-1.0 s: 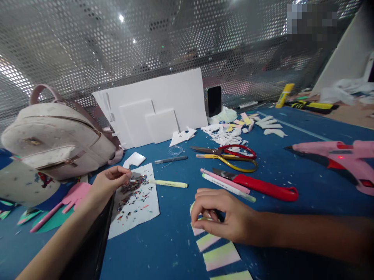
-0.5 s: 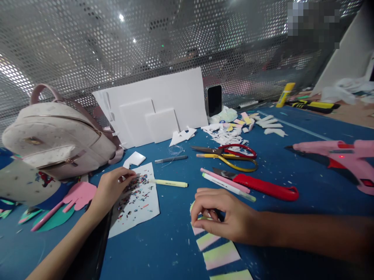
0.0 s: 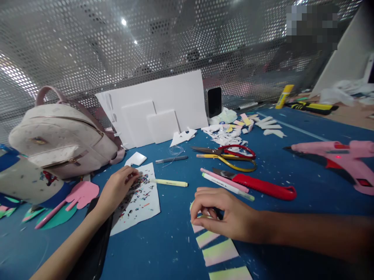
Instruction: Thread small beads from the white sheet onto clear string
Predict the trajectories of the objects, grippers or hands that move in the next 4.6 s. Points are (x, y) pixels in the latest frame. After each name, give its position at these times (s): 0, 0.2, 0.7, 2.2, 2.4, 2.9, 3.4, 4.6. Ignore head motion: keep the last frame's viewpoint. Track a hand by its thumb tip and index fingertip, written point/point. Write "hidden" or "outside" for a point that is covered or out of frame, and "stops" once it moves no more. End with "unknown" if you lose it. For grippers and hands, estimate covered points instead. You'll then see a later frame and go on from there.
clear string: (193, 221) (193, 221) (192, 221) (193, 221) (193, 218) (192, 212) (192, 211) (194, 219)
small bead: hidden hidden hidden (138, 173) (146, 182) (174, 211) (174, 214) (188, 220)
left hand: (138, 176)/(139, 178) (136, 174)/(137, 176) (139, 174)/(141, 177) (139, 174)/(139, 177) (167, 196)/(169, 203) (173, 208)/(180, 212) (171, 209)/(175, 215) (183, 218)/(183, 215)
right hand: (193, 222)/(194, 225) (193, 222)/(194, 225) (192, 222)/(195, 226) (193, 221)/(196, 227) (193, 220)/(196, 223) (194, 213)/(195, 216) (194, 211)/(195, 215) (202, 224)/(210, 229)

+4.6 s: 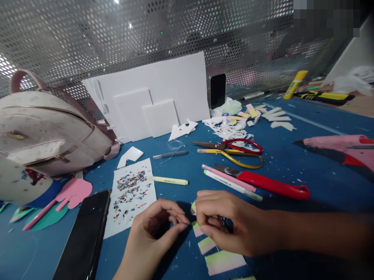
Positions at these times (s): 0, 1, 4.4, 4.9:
clear string: (196, 224) (196, 233) (203, 197) (194, 241)
small bead: (189, 224) (195, 234) hidden hidden
left hand: (184, 221)/(184, 219) (192, 230)/(196, 237) unknown
right hand: (205, 230)/(214, 236) (202, 234)/(214, 239) (200, 191)/(200, 192) (201, 237)/(195, 240)

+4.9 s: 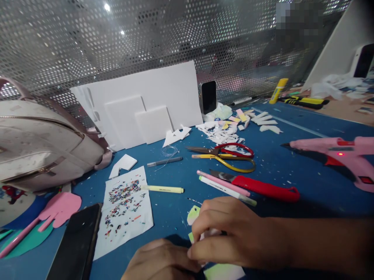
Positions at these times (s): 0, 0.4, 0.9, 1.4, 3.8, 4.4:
clear string: (191, 255) (198, 261) (188, 224) (180, 229) (199, 202) (189, 225)
right hand: (198, 250)/(192, 254) (201, 260)/(198, 257) (195, 220)/(197, 225) (198, 223)/(198, 227) (209, 186)/(200, 190) (196, 223)/(197, 228)

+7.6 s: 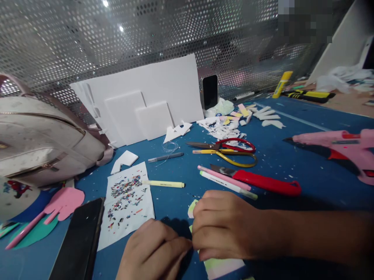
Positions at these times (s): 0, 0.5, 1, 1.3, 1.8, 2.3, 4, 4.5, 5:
clear string: (195, 248) (193, 219) (193, 221) (192, 230) (190, 232) (190, 232) (195, 228) (202, 199) (202, 216)
left hand: (181, 246)/(192, 247) (165, 212)/(168, 214) (168, 215)/(168, 225) (174, 226)/(167, 220) (181, 231)/(168, 219) (180, 231)/(169, 216) (185, 245)/(196, 254) unknown
right hand: (197, 260)/(197, 247) (196, 217)/(196, 223) (197, 219)/(199, 226) (198, 226)/(199, 232) (196, 228)/(199, 232) (196, 227)/(200, 232) (194, 217)/(199, 220) (204, 174)/(201, 175) (205, 201)/(196, 212)

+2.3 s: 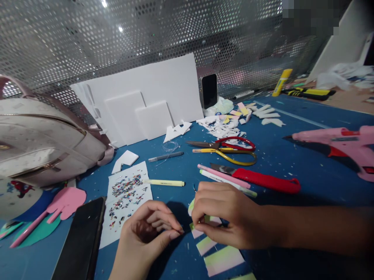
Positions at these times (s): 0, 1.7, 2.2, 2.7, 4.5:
clear string: (190, 229) (195, 226) (202, 197) (201, 213) (192, 223)
left hand: (179, 228)/(169, 214) (185, 243)/(196, 251) unknown
right hand: (196, 224)/(199, 229) (194, 215)/(199, 217) (203, 172)/(200, 173) (204, 198)/(196, 210) (194, 221)/(196, 226)

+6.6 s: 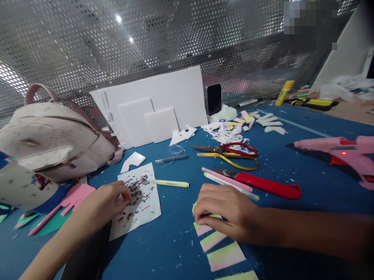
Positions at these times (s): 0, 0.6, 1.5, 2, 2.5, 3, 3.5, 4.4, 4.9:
clear string: (196, 221) (196, 220) (198, 201) (197, 201) (197, 200) (197, 202) (196, 210) (201, 196) (207, 187)
small dark bead: hidden (135, 193) (193, 207) (193, 207) (193, 207) (193, 209) (195, 213) hidden hidden
left hand: (127, 199)/(128, 205) (136, 193)/(134, 196) (191, 206)/(185, 201) (190, 205)/(183, 201) (190, 207)/(185, 203) (191, 209)/(188, 209) (193, 210)/(194, 215) (193, 205)/(188, 209) (207, 259)/(217, 270)
right hand: (198, 219)/(198, 225) (199, 219)/(199, 225) (203, 196)/(206, 202) (202, 195)/(206, 201) (203, 196)/(206, 201) (203, 197)/(205, 202) (201, 207)/(202, 209) (207, 182)/(206, 186) (210, 166)/(209, 171)

